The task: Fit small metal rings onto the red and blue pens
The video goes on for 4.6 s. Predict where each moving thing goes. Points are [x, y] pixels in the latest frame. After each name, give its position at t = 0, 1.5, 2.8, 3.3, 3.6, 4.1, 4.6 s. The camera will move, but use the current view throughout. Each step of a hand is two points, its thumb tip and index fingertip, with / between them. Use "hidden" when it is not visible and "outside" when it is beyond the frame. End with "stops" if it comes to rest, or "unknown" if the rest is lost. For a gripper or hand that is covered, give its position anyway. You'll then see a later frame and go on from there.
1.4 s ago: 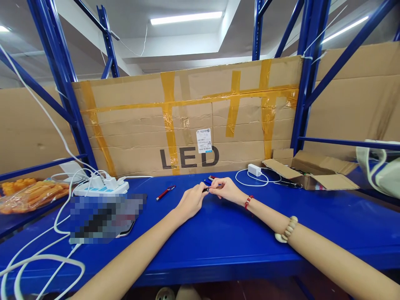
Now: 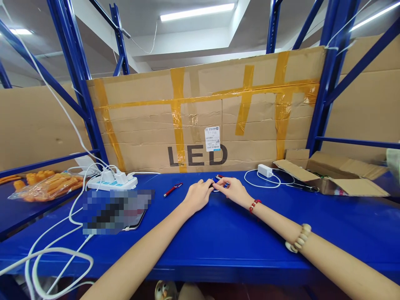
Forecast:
left hand: [213, 187]/[213, 185] [212, 189]/[215, 187] [213, 190]/[213, 192] stops
right hand: [214, 184]/[216, 189] [216, 188]/[217, 190] [214, 188]/[214, 191] [214, 188]/[215, 191] [214, 189]/[215, 192] [214, 191]/[216, 192] [214, 193]/[216, 194]

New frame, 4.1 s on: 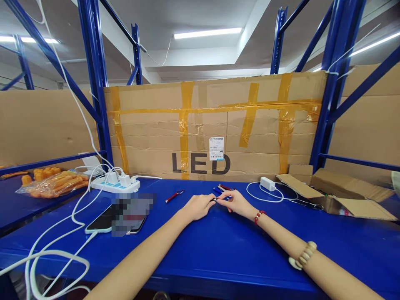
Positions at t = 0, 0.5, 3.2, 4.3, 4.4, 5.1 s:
black pen barrel: [213, 200] [212, 201] [211, 215] [211, 215] [211, 215] [210, 195]

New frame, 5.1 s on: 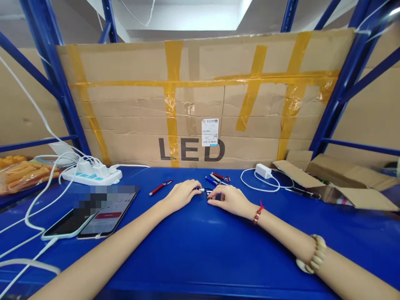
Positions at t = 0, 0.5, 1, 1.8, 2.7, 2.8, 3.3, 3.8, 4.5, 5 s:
black pen barrel: [199, 189] [201, 186] [195, 186] [198, 196] [196, 195] [196, 194] [195, 193] [197, 195] stops
left hand: [201, 191]/[201, 191] [203, 190]/[204, 186] [198, 187]/[197, 183] [203, 195]/[203, 192] [202, 193]/[199, 192] [203, 193]/[199, 193] [201, 191]/[196, 193] [203, 193]/[197, 194] [204, 194]/[198, 196] [205, 195]/[201, 194]
right hand: [209, 201]/[209, 200] [209, 199]/[209, 195] [217, 197]/[212, 191] [212, 198]/[206, 194] [212, 199]/[210, 199] [212, 199]/[210, 198] [211, 200]/[212, 199] stops

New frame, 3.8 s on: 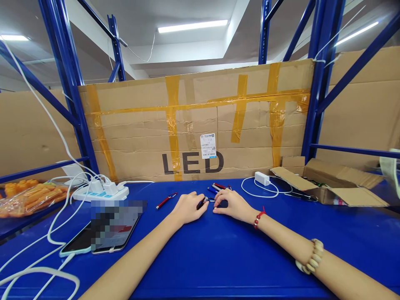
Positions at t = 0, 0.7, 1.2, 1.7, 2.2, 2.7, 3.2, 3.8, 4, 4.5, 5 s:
black pen barrel: [201, 203] [202, 204] [203, 205] [208, 198] [209, 200] [207, 201] [205, 203] stops
left hand: [207, 202]/[201, 204] [207, 203]/[202, 205] [209, 203]/[205, 203] [211, 203]/[207, 200] [212, 203]/[209, 202] stops
right hand: [213, 211]/[215, 208] [214, 212]/[214, 210] [214, 211]/[216, 210] [212, 196]/[210, 199] [212, 198]/[211, 201] [215, 201]/[215, 198] [219, 203]/[217, 203] [215, 207]/[215, 208] stops

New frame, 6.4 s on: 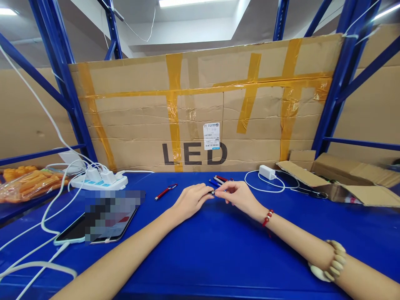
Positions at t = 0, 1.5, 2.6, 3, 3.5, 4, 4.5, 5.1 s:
left hand: [213, 195]/[213, 193] [213, 193]/[217, 195] [215, 200]/[222, 201] [216, 200]/[222, 201] [214, 199]/[219, 198] stops
right hand: [215, 193]/[216, 196] [214, 188]/[217, 203] stops

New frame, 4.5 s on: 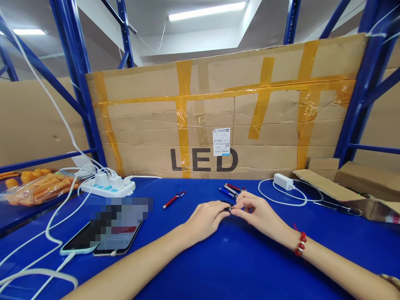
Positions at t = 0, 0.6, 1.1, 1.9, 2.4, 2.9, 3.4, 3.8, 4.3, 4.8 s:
right hand: [231, 209]/[235, 215] [231, 211]/[235, 216] [231, 211]/[235, 216] [231, 211]/[236, 216] [231, 212]/[235, 216] [231, 212]/[235, 217] [231, 213]/[236, 217] [231, 212]/[236, 217] [230, 219]/[237, 222] [232, 209]/[236, 214]

